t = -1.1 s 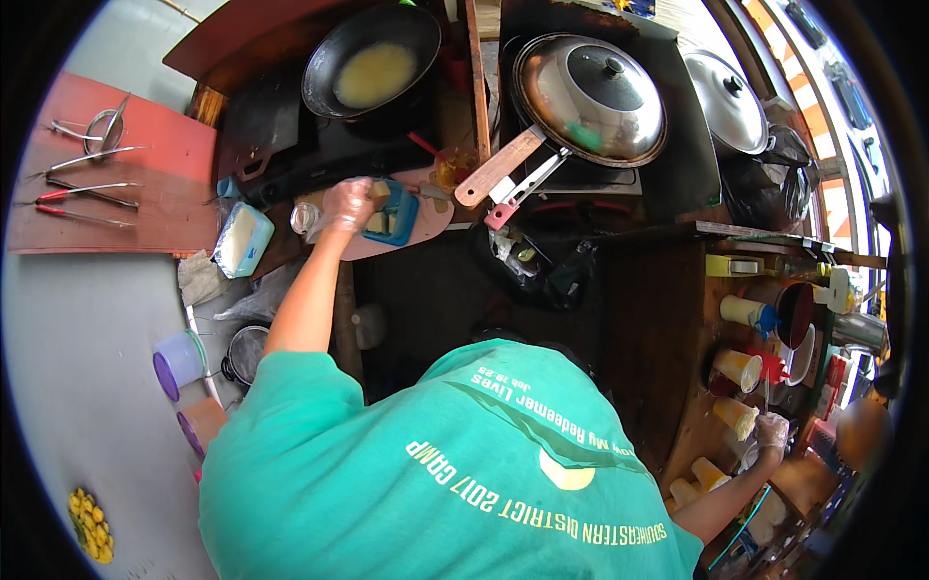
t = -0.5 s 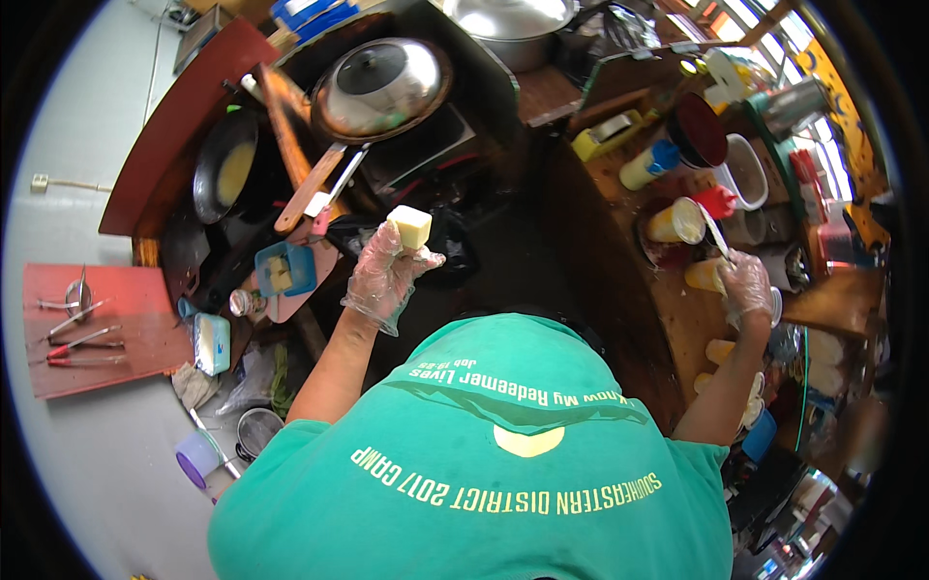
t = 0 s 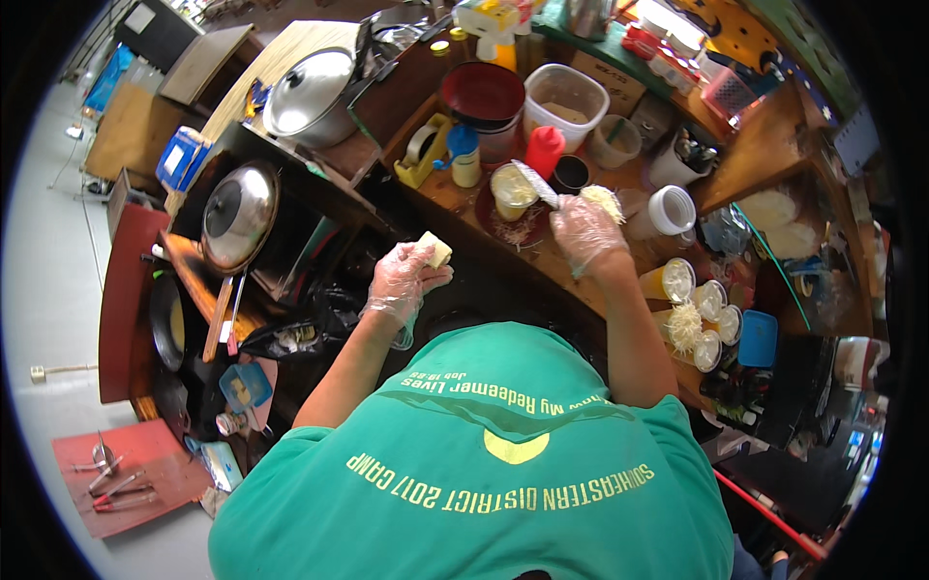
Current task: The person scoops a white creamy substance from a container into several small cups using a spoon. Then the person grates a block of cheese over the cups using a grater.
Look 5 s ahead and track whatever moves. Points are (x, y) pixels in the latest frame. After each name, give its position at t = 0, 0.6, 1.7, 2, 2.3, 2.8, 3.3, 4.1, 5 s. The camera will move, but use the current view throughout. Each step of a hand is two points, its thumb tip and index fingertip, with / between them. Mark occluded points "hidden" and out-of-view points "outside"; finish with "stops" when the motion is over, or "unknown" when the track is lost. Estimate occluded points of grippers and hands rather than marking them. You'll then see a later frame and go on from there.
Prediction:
pale yellow cheese block: (434, 249) (494, 190) (489, 188) (488, 187) hidden hidden hidden hidden hidden
flat metal hand grater: (537, 184) (506, 176) (504, 185) (499, 182) (500, 180) (507, 183) (500, 175) (508, 183) (512, 178)
left hand: (426, 244)/(432, 242) (504, 176)/(500, 183) (498, 144)/(487, 154) (489, 165)/(481, 164) (495, 153)/(482, 156) (505, 143)/(493, 148) (497, 162)/(488, 162) (495, 138)/(481, 144) (501, 145)/(491, 144)
right hand: (556, 218)/(562, 213) (501, 232)/(509, 211) (481, 256)/(495, 225) (481, 238)/(486, 234) (483, 236)/(484, 233) (488, 248)/(496, 224) (482, 236)/(484, 226) (489, 246)/(496, 226) (493, 235)/(501, 221)

